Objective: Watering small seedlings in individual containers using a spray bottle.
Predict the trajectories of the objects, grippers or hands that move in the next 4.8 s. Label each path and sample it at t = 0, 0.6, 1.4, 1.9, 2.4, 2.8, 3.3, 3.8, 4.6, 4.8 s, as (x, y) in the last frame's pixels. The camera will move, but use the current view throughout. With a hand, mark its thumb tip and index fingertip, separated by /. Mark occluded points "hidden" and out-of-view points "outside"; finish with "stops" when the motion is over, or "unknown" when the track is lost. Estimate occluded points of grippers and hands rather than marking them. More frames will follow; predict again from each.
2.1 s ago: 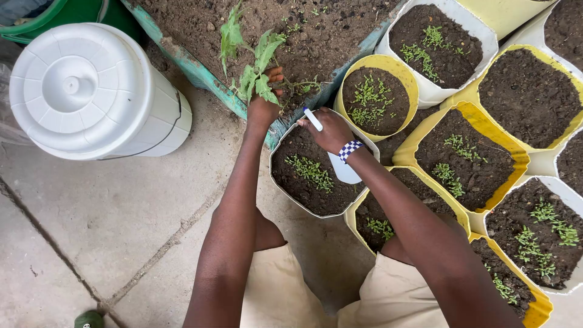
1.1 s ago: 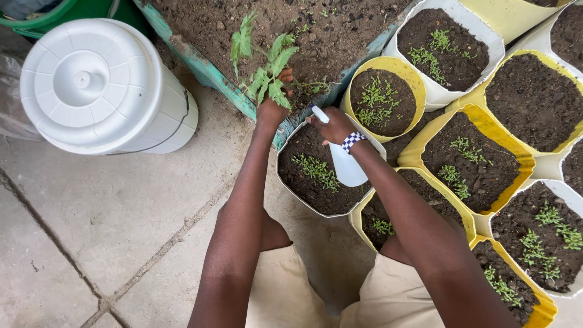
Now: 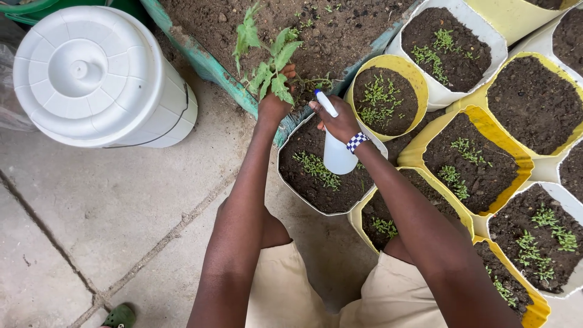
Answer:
white spray bottle with blue nozzle: (337, 143) (341, 144) (347, 151) (347, 147) (357, 134) (357, 126) (359, 125) (357, 128) (391, 139) (429, 159)
left hand: (292, 91)/(293, 69) (280, 86)/(287, 66) (282, 86)/(291, 67) (287, 85)/(295, 65) (276, 85)/(288, 68) (286, 89)/(292, 68) (290, 85)/(299, 63) (296, 85)/(295, 70) (291, 122)/(289, 122) (310, 146)/(322, 136)
right hand: (310, 103)/(315, 109) (309, 100)/(317, 109) (308, 113)/(324, 120) (310, 108)/(323, 115) (309, 101)/(321, 109) (309, 96)/(325, 107) (311, 92)/(326, 102) (314, 98)/(320, 103) (350, 101)/(355, 101) (408, 106)/(413, 106)

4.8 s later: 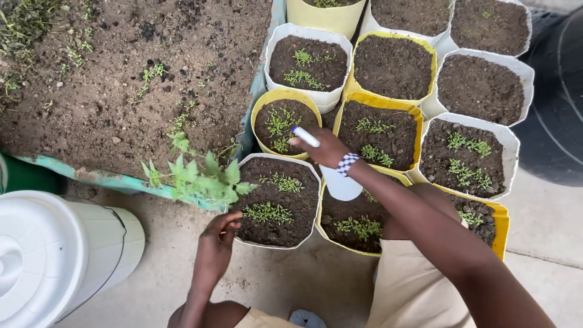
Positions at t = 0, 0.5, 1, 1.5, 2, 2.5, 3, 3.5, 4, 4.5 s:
white spray bottle with blue nozzle: (333, 173) (380, 144) (368, 103) (341, 98) (297, 93) (287, 108) (267, 111) (268, 106) (262, 101) (260, 101)
left hand: (231, 226)/(237, 210) (276, 216)/(284, 208) (328, 126)/(330, 124) (343, 115)/(337, 79) (297, 69)/(289, 68) (299, 76)/(300, 74) (282, 71)/(278, 87) (280, 62)/(277, 83) (270, 52)/(268, 75) (266, 52)/(266, 74)
right hand: (289, 145)/(296, 140) (371, 106)/(373, 108) (407, 48)/(370, 58) (329, 60)/(335, 63) (298, 119)/(308, 101) (279, 134)/(296, 124) (317, 147)/(317, 146) (312, 154)/(315, 154) (317, 152)/(319, 148) (309, 158)/(313, 156)

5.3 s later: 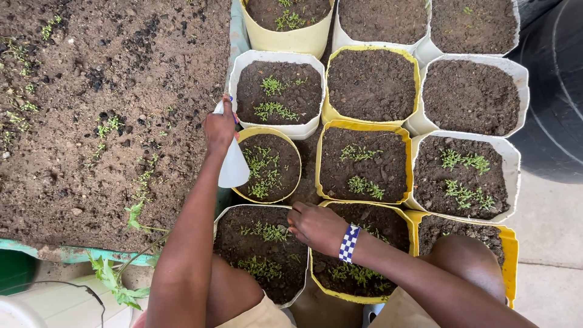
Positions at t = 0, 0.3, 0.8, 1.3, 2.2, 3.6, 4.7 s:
white spray bottle with blue nozzle: (230, 155) (231, 156) (228, 159) (233, 159) (232, 163) (246, 163) (271, 162)
left hand: (228, 96)/(236, 123) (229, 97)/(236, 123) (228, 100)/(234, 127) (232, 103)/(238, 128) (236, 109)/(242, 128) (254, 108)/(260, 134) (282, 108)/(283, 134)
right hand: (291, 232)/(296, 225) (292, 233)/(297, 225) (293, 237)/(296, 226) (292, 238)/(297, 227) (295, 234)/(300, 222) (294, 242)/(300, 231) (294, 211)/(303, 206)

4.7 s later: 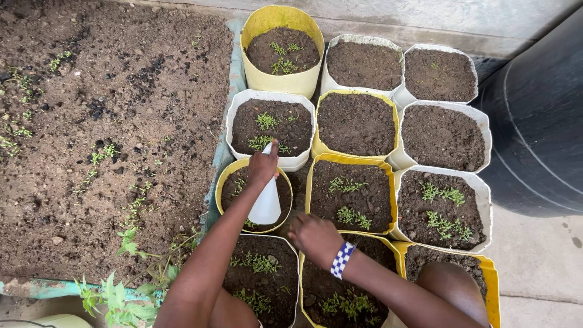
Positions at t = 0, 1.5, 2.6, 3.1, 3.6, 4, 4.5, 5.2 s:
white spray bottle with blue nozzle: (266, 191) (327, 179) stops
left hand: (277, 141)/(278, 164) (342, 218)/(321, 198) (344, 217)/(320, 201) (343, 218)/(314, 201) (344, 218)/(316, 200) (344, 218)/(318, 203) (345, 217)/(318, 202) (346, 216)/(324, 205)
right hand: (290, 238)/(298, 233) (315, 155)/(318, 154) (311, 148)/(316, 162) (310, 147)/(315, 158) (311, 148)/(318, 161) (311, 147)/(316, 162) (310, 147)/(315, 162) (308, 148)/(310, 162)

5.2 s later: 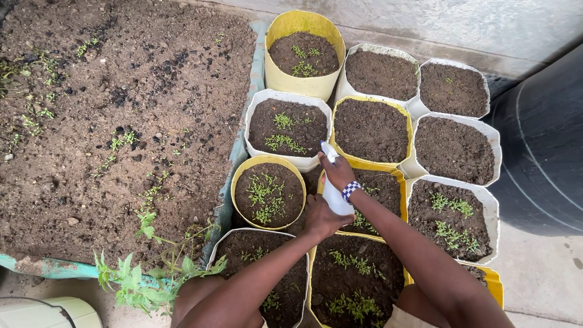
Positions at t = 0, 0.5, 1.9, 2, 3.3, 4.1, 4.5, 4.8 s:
right hand: (320, 153)/(321, 167) (320, 154)/(323, 167) (304, 162)/(314, 158) (305, 162)/(313, 159) (317, 155)/(320, 170) (317, 156)/(322, 166) (314, 157)/(321, 171) (312, 158)/(318, 171)

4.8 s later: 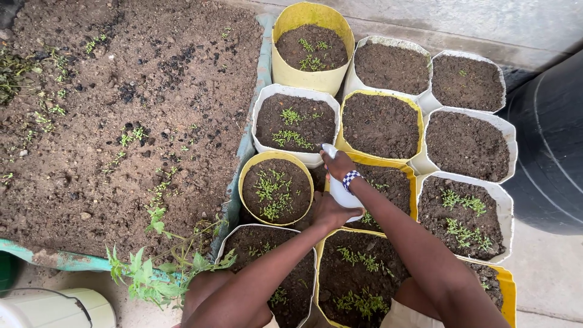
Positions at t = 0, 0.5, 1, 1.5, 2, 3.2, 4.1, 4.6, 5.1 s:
white spray bottle with blue nozzle: (342, 186) (337, 186) (335, 187) (330, 180) (317, 165) (307, 159) (305, 158) (304, 153) (299, 150)
left hand: (363, 215)/(340, 201) (363, 212)/(336, 194) (363, 210)/(339, 196) (362, 203)/(338, 193) (344, 175)/(339, 173) (329, 169)/(324, 162) (326, 170)/(322, 162) (327, 167)/(317, 160) (323, 172)/(293, 155)
right hand: (320, 152)/(326, 166) (310, 157)/(318, 168) (305, 159)/(317, 171) (301, 152)/(313, 160) (286, 143)/(300, 154) (279, 135)/(291, 148) (281, 128)/(292, 145) (281, 122)/(288, 135) (279, 112)/(282, 126)

